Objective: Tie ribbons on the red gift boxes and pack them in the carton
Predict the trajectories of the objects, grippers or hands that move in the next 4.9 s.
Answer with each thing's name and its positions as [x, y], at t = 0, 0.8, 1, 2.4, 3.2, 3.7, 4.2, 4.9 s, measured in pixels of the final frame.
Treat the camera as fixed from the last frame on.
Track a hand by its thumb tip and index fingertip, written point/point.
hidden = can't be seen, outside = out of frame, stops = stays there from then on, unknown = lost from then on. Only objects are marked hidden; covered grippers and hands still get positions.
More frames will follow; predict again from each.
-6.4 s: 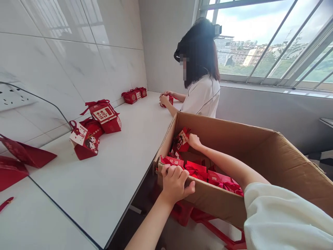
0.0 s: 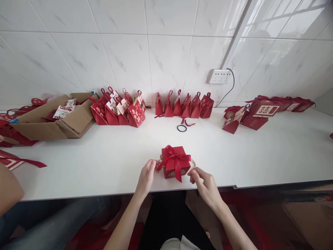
red square gift box with ribbon and rope handles: [175, 162] [173, 159] [172, 158] [165, 169] [171, 167] [169, 168] [155, 169] [133, 174]

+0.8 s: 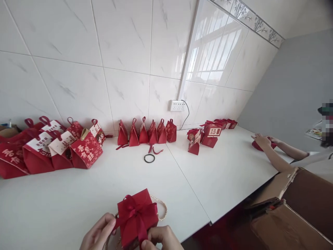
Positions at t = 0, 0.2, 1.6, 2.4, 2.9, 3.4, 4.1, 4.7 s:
red square gift box with ribbon and rope handles: [137, 218] [137, 216] [122, 247] [132, 241] [128, 245] outside outside outside

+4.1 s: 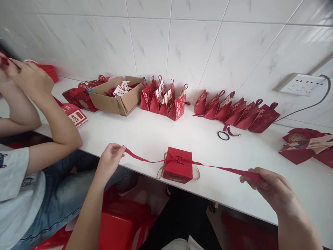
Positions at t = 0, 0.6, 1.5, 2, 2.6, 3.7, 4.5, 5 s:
red square gift box with ribbon and rope handles: [178, 165] [178, 164] [204, 171] [203, 172] [202, 174] [211, 173] [230, 186] [231, 191]
left hand: [124, 146]/[120, 149] [170, 157]/[165, 164] [192, 163]/[182, 168] [190, 163]/[178, 168] [188, 166]/[175, 168] [170, 153]/[159, 155] [233, 111]/[219, 119] [256, 126]/[248, 126]
right hand: [257, 169]/[263, 187] [192, 160]/[193, 163] [216, 169]/[220, 182] [222, 175]/[226, 185] [221, 178]/[228, 185] [260, 177]/[271, 191] [289, 150]/[263, 157] [265, 139]/[246, 136]

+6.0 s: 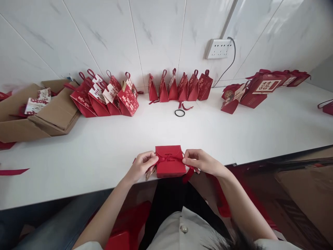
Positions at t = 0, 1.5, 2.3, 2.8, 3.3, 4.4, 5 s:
left hand: [158, 157]/[150, 166] [164, 165]/[164, 171] [168, 149]/[166, 151] [172, 160]/[173, 162] [170, 155]/[171, 168] stops
right hand: [180, 160]/[187, 165] [172, 158]/[168, 158] [173, 156]/[168, 158] [172, 156]/[172, 157] [176, 153]/[173, 157] [179, 161]/[179, 161] [181, 161]/[179, 163]

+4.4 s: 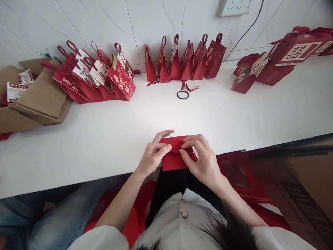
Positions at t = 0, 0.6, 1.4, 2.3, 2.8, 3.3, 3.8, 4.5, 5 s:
left hand: [170, 145]/[172, 160] [170, 146]/[172, 158] [164, 163]/[168, 158] [164, 153]/[165, 162] [167, 147]/[164, 159] [163, 150]/[163, 162] [164, 150]/[162, 164] [165, 150]/[162, 161] [163, 146]/[161, 160]
right hand: [182, 149]/[181, 150] [184, 151]/[181, 153] [202, 151]/[194, 155] [193, 154]/[196, 154] [190, 150]/[199, 161] [191, 159]/[197, 161] [187, 155]/[197, 163] [192, 145]/[199, 157] [191, 146]/[196, 156]

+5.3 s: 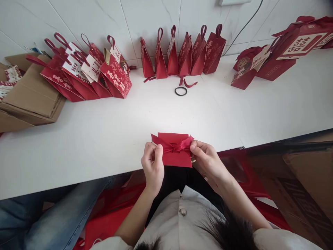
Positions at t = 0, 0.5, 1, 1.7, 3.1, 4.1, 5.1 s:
red square gift box with ribbon and rope handles: [174, 149] [176, 148] [179, 142] [173, 146] stops
left hand: [159, 145]/[156, 160] [163, 139]/[159, 147] [174, 106]/[176, 106] [157, 135]/[153, 129] [147, 149]/[148, 146] [165, 137]/[163, 142] [159, 140]/[158, 139]
right hand: [190, 144]/[193, 154] [190, 149]/[193, 158] [205, 162]/[204, 165] [178, 169]/[199, 129] [182, 162]/[185, 128] [182, 164]/[185, 129] [188, 141]/[193, 150]

